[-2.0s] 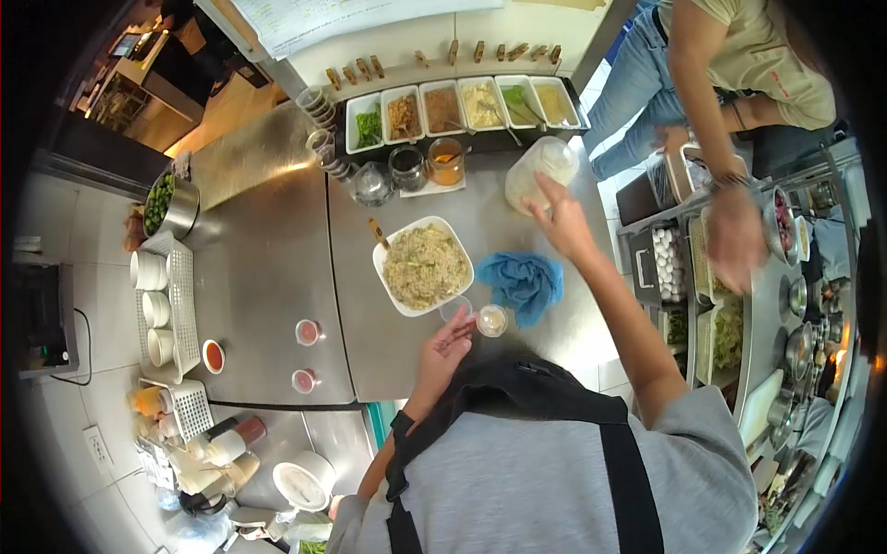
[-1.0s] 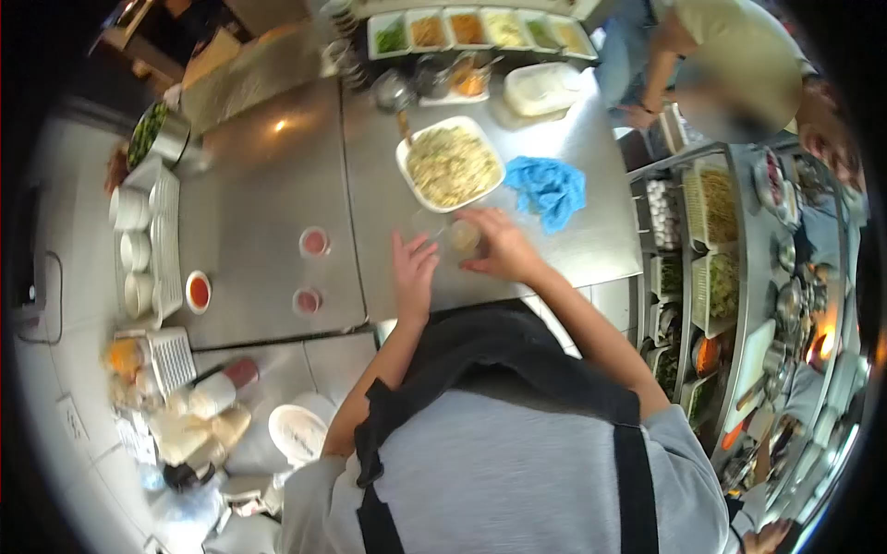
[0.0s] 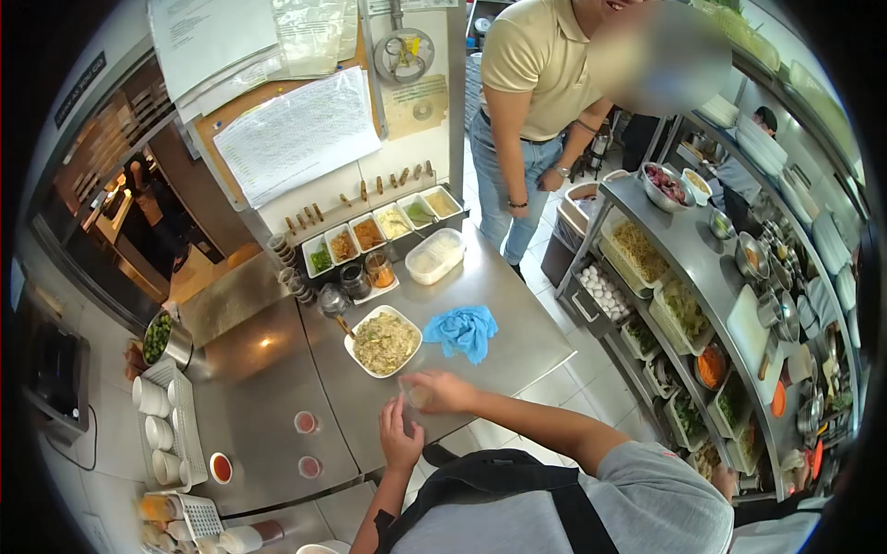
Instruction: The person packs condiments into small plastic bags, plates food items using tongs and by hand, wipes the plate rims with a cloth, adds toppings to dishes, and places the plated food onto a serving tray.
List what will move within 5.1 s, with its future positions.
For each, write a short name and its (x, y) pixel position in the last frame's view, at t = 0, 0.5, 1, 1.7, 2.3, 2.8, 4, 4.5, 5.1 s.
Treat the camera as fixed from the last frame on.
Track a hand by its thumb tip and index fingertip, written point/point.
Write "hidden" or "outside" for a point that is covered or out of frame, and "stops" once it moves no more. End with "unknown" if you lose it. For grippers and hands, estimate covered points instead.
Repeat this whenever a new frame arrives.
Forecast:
small cup of pale condiment: (419, 395) (422, 394) (423, 393) (421, 397) (379, 412) (379, 409) (299, 428) (295, 478) hidden
small clear cup lid: (407, 396) (419, 394) (420, 393) (419, 398) (378, 413) (376, 410) (297, 430) (293, 480) hidden
blue cloth: (462, 331) (462, 331) (462, 331) (462, 331) (436, 348) (511, 417) (396, 427) stops
left hand: (414, 425)/(401, 397) (423, 432)/(412, 397) (426, 434)/(417, 398) (428, 429)/(420, 405) (390, 431)/(378, 419) (389, 428)/(385, 419) (350, 509)/(330, 495) outside/(301, 548) outside
right hand: (424, 410)/(404, 376) (422, 408)/(411, 384) (424, 406)/(409, 387) (429, 388)/(418, 387) (448, 352)/(441, 343) (512, 401)/(512, 394) (307, 437)/(288, 427) (306, 490)/(289, 486) (299, 491)/(287, 491)

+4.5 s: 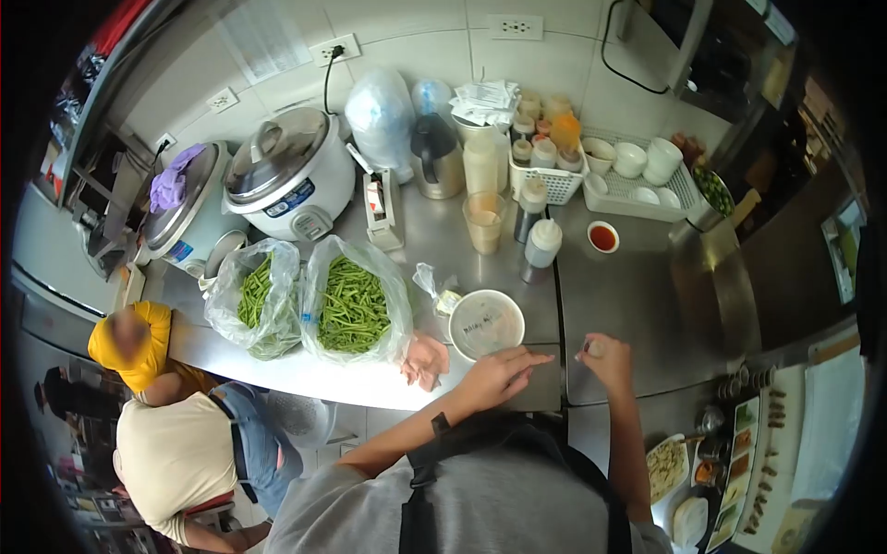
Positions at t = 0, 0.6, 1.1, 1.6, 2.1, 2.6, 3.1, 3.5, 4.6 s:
small clear plastic bag: hidden hidden hidden (434, 85) (517, 196) (541, 330) (505, 349) (503, 348) (552, 394)
left hand: (526, 373)/(549, 355) (442, 95)/(446, 86) (443, 97)/(443, 93) (426, 57)/(427, 55) (455, 118)/(465, 135) (491, 247)/(502, 266) (513, 386)/(497, 362) (481, 370)/(468, 356) (536, 385)/(543, 382)
right hand: (582, 355)/(589, 337) (583, 348)/(587, 334) (577, 346)/(583, 328) (583, 354)/(591, 339) (571, 307)/(616, 266) (585, 341)/(590, 312) (519, 352)/(528, 348) (515, 328)/(518, 336) (586, 396)/(602, 374)

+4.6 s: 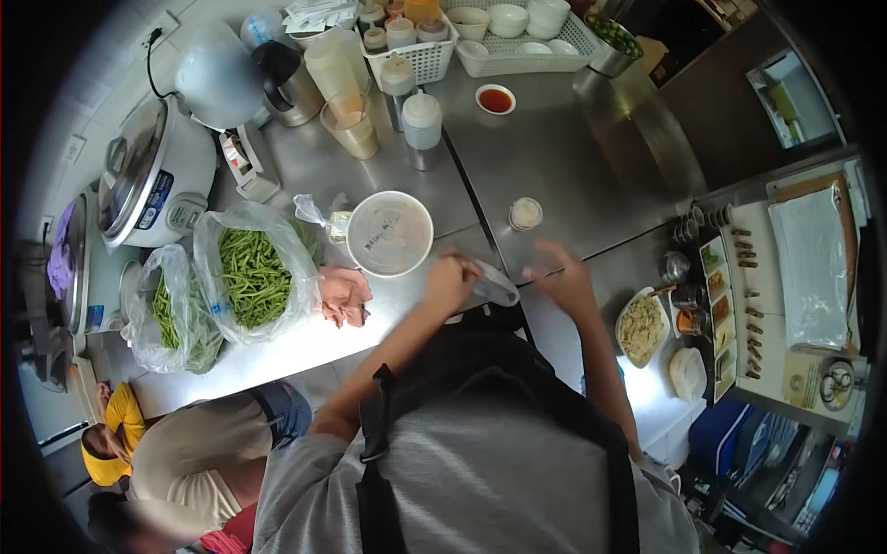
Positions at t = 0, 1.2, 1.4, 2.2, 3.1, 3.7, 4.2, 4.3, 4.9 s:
small cup of pale condiment: (525, 213) (478, 244) (470, 249) hidden hidden (426, 190) stops
small clear cup lid: (525, 212) (478, 242) (471, 247) hidden hidden (425, 188) (427, 188) hidden hidden
small clear plastic bag: (491, 283) (444, 244) (466, 244) (439, 194) (430, 185) (425, 180) (426, 178) (421, 176) (402, 170)
handful of small green limes: hidden hidden hidden hidden hidden hidden (478, 146) (449, 168) (395, 171)
left hand: (469, 278)/(477, 273) (458, 249)/(454, 229) (460, 248)/(457, 224) (438, 202)/(436, 171) (410, 187)/(411, 177) (412, 198)/(405, 166) (407, 196)/(409, 166) (409, 197)/(411, 164) (394, 199)/(395, 159)
right hand: (529, 275)/(539, 245) (449, 247)/(456, 220) (477, 256)/(490, 240) (439, 207)/(446, 193) (606, 41)/(618, 37) (620, 29)/(631, 32) (467, 133)/(470, 139) (439, 156)/(434, 158) (410, 166)/(404, 164)

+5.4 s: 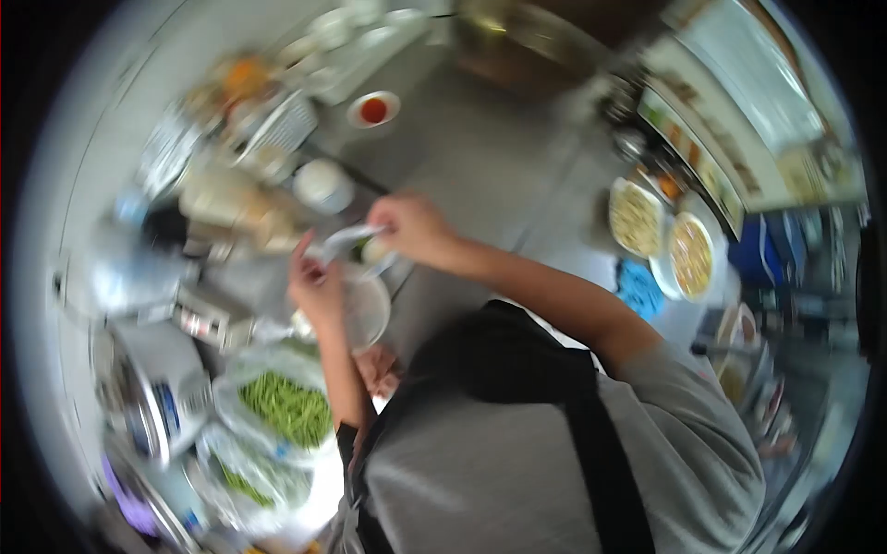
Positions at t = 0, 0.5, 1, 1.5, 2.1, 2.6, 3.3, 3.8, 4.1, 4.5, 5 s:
small clear plastic bag: (358, 245) (395, 254) (463, 263) (469, 285) (480, 346) (485, 310) (393, 333) (431, 309) (435, 297) (440, 301) (468, 301)
left hand: (331, 264)/(312, 235) (418, 264)/(403, 223) (469, 289)/(472, 289) (478, 304)/(482, 292) (470, 307)/(483, 294) (425, 328)/(424, 315) (393, 319)/(392, 309) (402, 287)/(410, 284) (415, 289)/(426, 285) (431, 296)/(426, 290) (445, 300)/(444, 300)
right hand: (379, 237)/(376, 223) (399, 258)/(393, 247) (608, 173)/(610, 145) (601, 315)/(607, 279) (480, 333)/(439, 338) (498, 263)/(534, 280) (393, 283)/(389, 277) (423, 297)/(415, 283) (432, 301)/(425, 273) (438, 289)/(437, 271) (469, 312)/(466, 302)

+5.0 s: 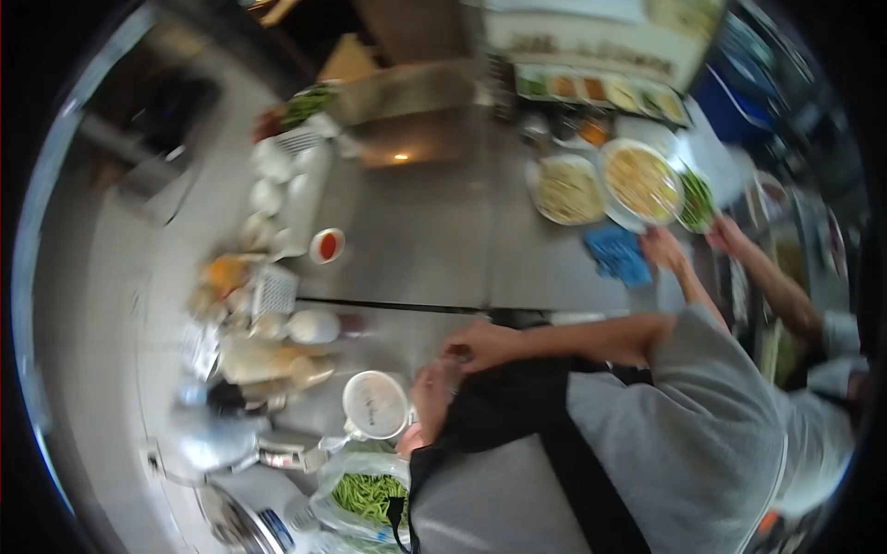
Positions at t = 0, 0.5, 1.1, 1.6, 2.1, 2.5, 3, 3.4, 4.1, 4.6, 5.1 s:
blue cloth: (617, 255) (617, 255) (617, 255) (624, 257) (633, 266) (644, 269) (643, 266) (643, 266) (643, 266) (643, 266) (633, 272)
small clear plastic bag: (457, 356) (429, 346) (391, 331) (389, 347) stops
white plate of green beans: (694, 201) (694, 201) (694, 201) (694, 201) (694, 201) (694, 201) (694, 201) (693, 198) (714, 177) (514, 270) (507, 267)
left hand: (439, 364)/(443, 364) (447, 362)/(446, 360) (376, 328)/(380, 325) (382, 335)/(383, 329) (377, 342)/(369, 341) (377, 348)/(364, 347) (387, 286)/(364, 280) (452, 259)/(434, 245) (534, 271)/(524, 256) (468, 285)/(465, 280) (471, 328)/(459, 311)
right hand: (455, 366)/(450, 358) (464, 365)/(462, 358) (473, 274)/(470, 261) (636, 255)/(637, 249) (642, 261)/(646, 254) (672, 268)/(667, 256) (719, 248)/(711, 245) (698, 238)/(690, 228) (749, 196)/(737, 189) (557, 269)/(542, 261) (636, 270)/(632, 254)

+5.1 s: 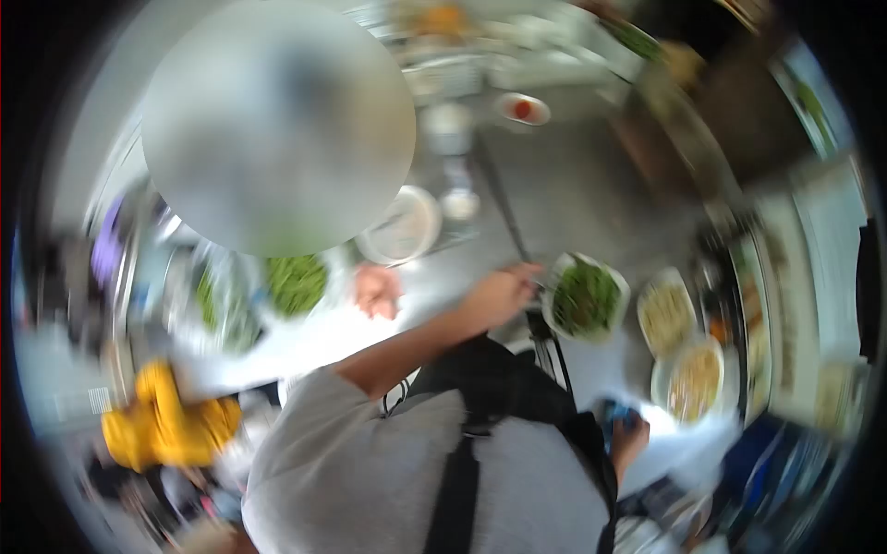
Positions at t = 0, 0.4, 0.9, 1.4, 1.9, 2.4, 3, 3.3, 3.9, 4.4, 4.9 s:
blue cloth: (618, 418) (610, 404) (610, 404) (610, 404) (610, 404) (631, 417) (678, 445) (705, 415) (658, 427) (671, 446) (675, 442)
white rice paddle: hidden (146, 327) (152, 298) (164, 301) hidden hidden hidden hidden hidden hidden hidden
left hand: (526, 290)/(536, 271) (222, 284)/(207, 270) (165, 298)/(162, 295) (164, 268)/(163, 263) (165, 289)/(164, 285) (172, 220)/(162, 205) (645, 361)/(641, 359) (652, 357)/(648, 358) (659, 374)/(658, 369) (637, 381)/(638, 372) (622, 364)/(623, 356)
right hand: (620, 420)/(631, 410) (625, 399)/(634, 388) (552, 313)/(571, 291) (325, 301)/(323, 274) (349, 321)/(350, 300) (611, 415)/(620, 414) (704, 433)/(699, 443) (728, 398)/(727, 396) (672, 431)/(675, 429) (698, 446)/(703, 448) (655, 447)/(666, 449)

